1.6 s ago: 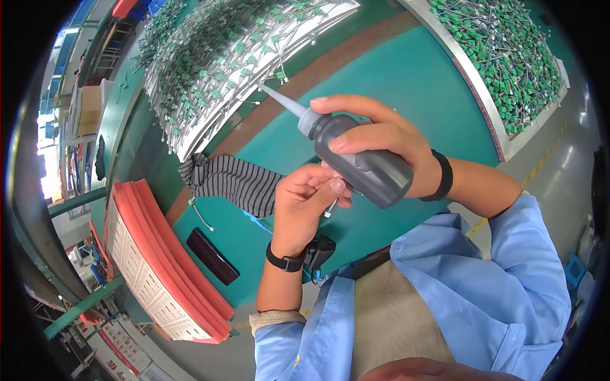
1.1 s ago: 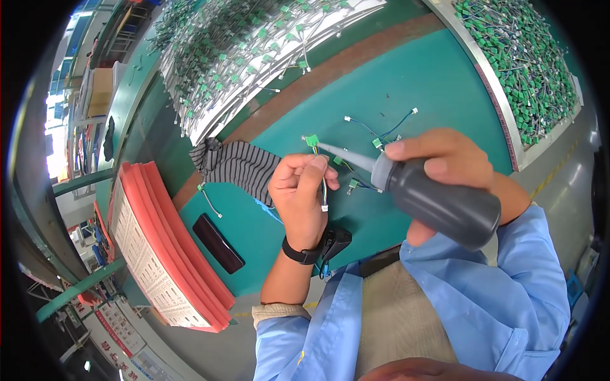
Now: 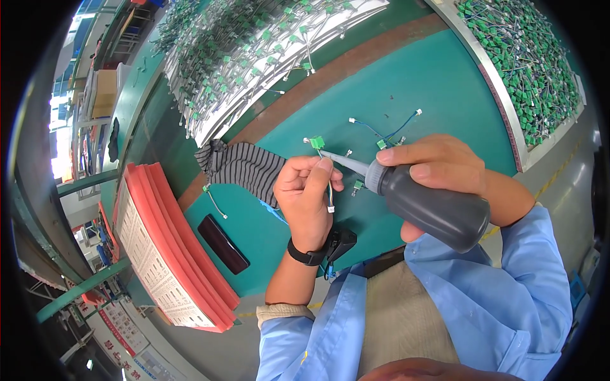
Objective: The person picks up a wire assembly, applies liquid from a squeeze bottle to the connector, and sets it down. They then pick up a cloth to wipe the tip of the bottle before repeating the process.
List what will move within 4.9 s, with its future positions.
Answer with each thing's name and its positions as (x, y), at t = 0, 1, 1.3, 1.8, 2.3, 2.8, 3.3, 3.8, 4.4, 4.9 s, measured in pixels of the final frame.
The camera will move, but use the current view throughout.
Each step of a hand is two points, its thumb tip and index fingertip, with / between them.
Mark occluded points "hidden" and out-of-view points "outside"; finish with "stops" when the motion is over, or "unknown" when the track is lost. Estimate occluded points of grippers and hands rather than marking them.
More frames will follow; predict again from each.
dark squeeze bottle with nozzle: (429, 205) (430, 206) (431, 203) (430, 175) (439, 173) (435, 210) (438, 207) (436, 206) (436, 192) (437, 182)
wire assembly with green connector: (325, 170) (325, 169) (325, 169) (334, 165) (348, 162) (334, 159) (335, 158) (333, 157) (159, 106) (178, 96)
right hand: (402, 241)/(419, 169) (404, 241)/(421, 171) (402, 239)/(422, 166) (417, 194)/(408, 118) (398, 205)/(429, 153) (403, 240)/(425, 178) (404, 239)/(427, 178) (396, 229)/(423, 173) (406, 228)/(427, 162) (403, 223)/(428, 150)

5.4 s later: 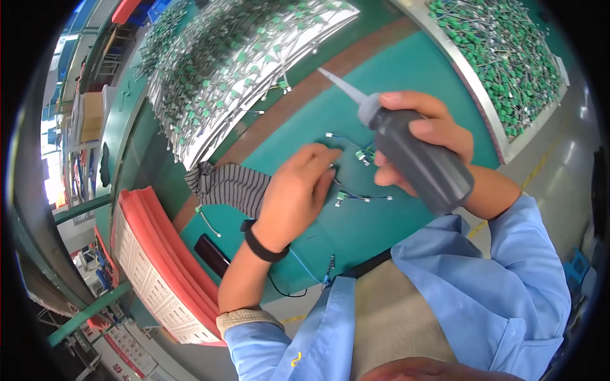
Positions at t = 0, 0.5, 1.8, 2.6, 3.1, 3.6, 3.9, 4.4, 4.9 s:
dark squeeze bottle with nozzle: (417, 155) (391, 154) (411, 227) (411, 221) (418, 219) (419, 221) (421, 221) (405, 224) (407, 222)
wire assembly with green connector: (347, 140) (328, 161) (318, 197) (319, 196) (321, 194) (312, 184) (303, 179) (321, 184) (320, 184)
left hand: (325, 178)/(333, 159) (327, 165)/(324, 160) (319, 187)/(319, 184) (321, 186)/(320, 184) (318, 184)/(323, 180) (311, 175)/(329, 168) (307, 171)/(322, 157) (330, 185)/(336, 177) (330, 187)/(335, 177)
right hand: (376, 183)/(411, 129) (364, 182)/(381, 138) (395, 263)/(402, 200) (394, 256)/(397, 196) (396, 254)/(409, 192) (397, 256)/(412, 194) (398, 258)/(416, 196) (393, 259)/(394, 206) (395, 256)/(391, 199)

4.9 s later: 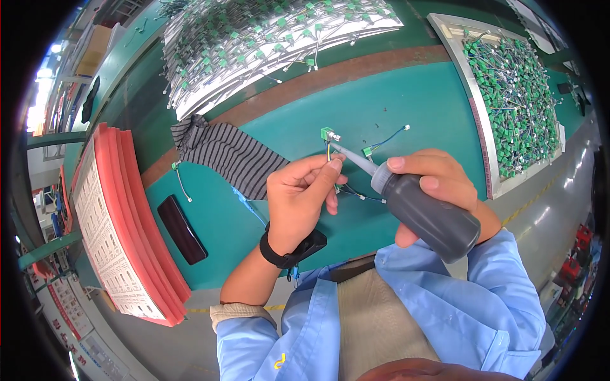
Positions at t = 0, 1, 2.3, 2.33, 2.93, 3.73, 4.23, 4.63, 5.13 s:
dark squeeze bottle with nozzle: (427, 211) (429, 199) (446, 150) (445, 154) (391, 149) (396, 158) (420, 157) (387, 165) (403, 160)
wire assembly with green connector: (330, 158) (156, 80) hidden hidden hidden hidden hidden hidden hidden
wire assembly with green connector: (347, 187) (347, 187) (350, 172) (348, 174) (338, 157) (333, 188) (310, 165) (345, 191) (351, 215)
left hand: (335, 166)/(341, 159) (149, 77)/(150, 74) (322, 174)/(338, 166) (322, 176)/(337, 168) (319, 162)/(317, 150) (324, 169)/(325, 164) (314, 167)/(313, 156) (350, 178)/(354, 172) (371, 201)/(378, 204)
right hand: (397, 250)/(427, 179) (388, 229)/(429, 167) (397, 181)/(453, 116) (395, 184)/(450, 120) (362, 178)/(382, 132) (373, 175)/(391, 144) (390, 160)/(425, 135) (368, 169)/(384, 152) (380, 171)/(403, 141)

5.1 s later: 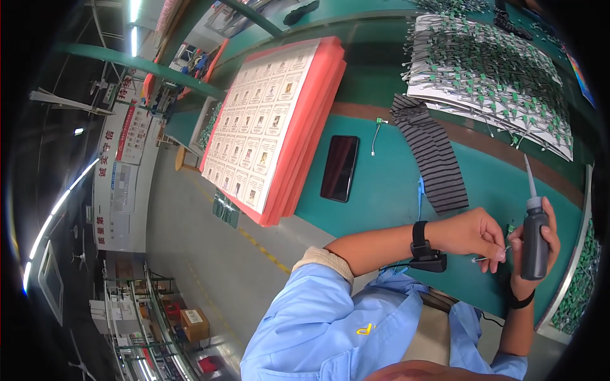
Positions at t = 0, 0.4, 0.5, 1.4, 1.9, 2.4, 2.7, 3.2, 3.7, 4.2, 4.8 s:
dark squeeze bottle with nozzle: (535, 241) (539, 275) (532, 280) (527, 279) (528, 280) (546, 268) (529, 237) (538, 229) (536, 233) (536, 224) (539, 276)
wire assembly with green connector: (496, 250) (480, 205) (483, 207) (482, 211) (483, 210) (497, 227) (493, 251) (495, 246) (494, 248) (502, 234) (487, 210)
red foam tray with printed sheet: (255, 126) (255, 126) (255, 126) (255, 126) (255, 126) (255, 126) (255, 126) (255, 126) (243, 109) (251, 118) (251, 118)
left hand: (501, 254)/(500, 260) (484, 203)/(487, 208) (487, 205)/(488, 209) (486, 209)/(488, 209) (486, 210)/(488, 210) (500, 226)/(501, 232) (498, 252)/(496, 257) (316, 153)/(294, 118) (252, 155)/(239, 121) (485, 239)/(492, 218) (490, 205)/(491, 209)
right hand: (517, 239)/(544, 228) (509, 283)/(555, 249) (499, 293)/(546, 258) (496, 296)/(541, 253) (496, 291)/(542, 254) (514, 281)/(555, 265) (513, 242)/(539, 217) (523, 231)/(544, 204) (523, 234)/(544, 206) (517, 226)/(544, 201) (507, 291)/(553, 253)

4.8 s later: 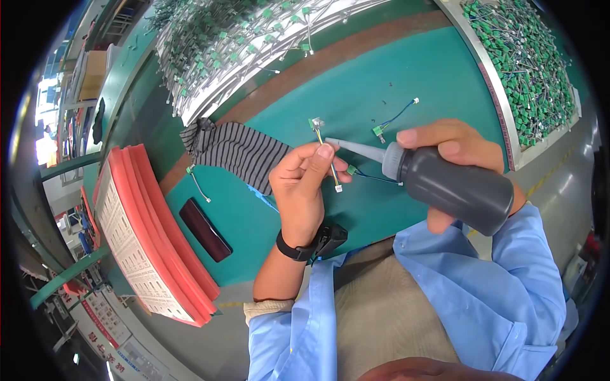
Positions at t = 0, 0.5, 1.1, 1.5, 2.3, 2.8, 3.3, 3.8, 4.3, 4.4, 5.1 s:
dark squeeze bottle with nozzle: (452, 186) (438, 184) (437, 186) (435, 182) (440, 157) (446, 145) (489, 91) (390, 138) (384, 135) (383, 142) (443, 187)
wire assembly with green connector: (328, 155) (329, 157) (330, 159) (327, 159) (153, 56) hidden hidden hidden hidden hidden hidden
wire assembly with green connector: (375, 177) (375, 177) (375, 177) (375, 177) (375, 177) (375, 177) (363, 176) (378, 194) (351, 169) (354, 174) (315, 173)
right hand: (420, 229)/(447, 147) (417, 230)/(429, 147) (416, 231)/(429, 151) (401, 218)/(426, 143) (408, 204)/(429, 117) (423, 199)/(439, 100) (491, 121)/(502, 45) (379, 171)/(381, 122) (367, 167)/(368, 127) (366, 173)/(366, 138) (410, 219)/(433, 148)

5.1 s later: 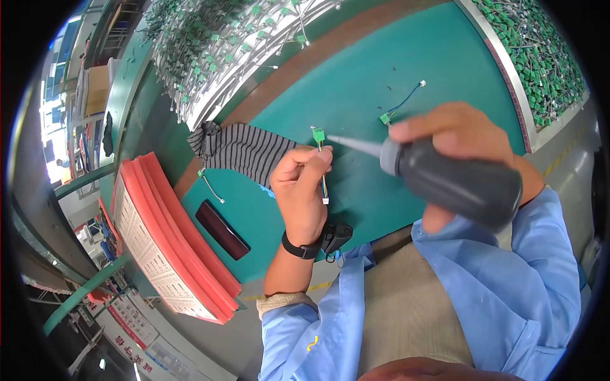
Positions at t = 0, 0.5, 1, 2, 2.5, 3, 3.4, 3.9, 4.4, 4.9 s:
dark squeeze bottle with nozzle: (454, 181) (425, 208) (427, 210) (437, 206) (420, 151) (444, 192) (440, 192) (443, 195) (448, 172) (450, 133)
wire assembly with green connector: (322, 167) (323, 170) (322, 170) (317, 167) (365, 160) (325, 153) (325, 156) (324, 155) (230, 138) (146, 58)
left hand: (324, 157)/(324, 155) (324, 160)/(322, 158) (326, 161)/(323, 160) (319, 163)/(323, 162) (360, 165)/(369, 164) (326, 152)/(331, 145) (326, 154)/(330, 144) (326, 155)/(330, 145) (222, 138)/(231, 123) (141, 63)/(142, 60)
right hand: (420, 214)/(438, 139) (401, 240)/(407, 180) (404, 239)/(411, 182) (402, 212)/(418, 178) (409, 198)/(421, 162) (412, 228)/(431, 155) (408, 226)/(427, 153) (407, 227)/(429, 157) (411, 214)/(436, 135) (419, 192)/(426, 90)

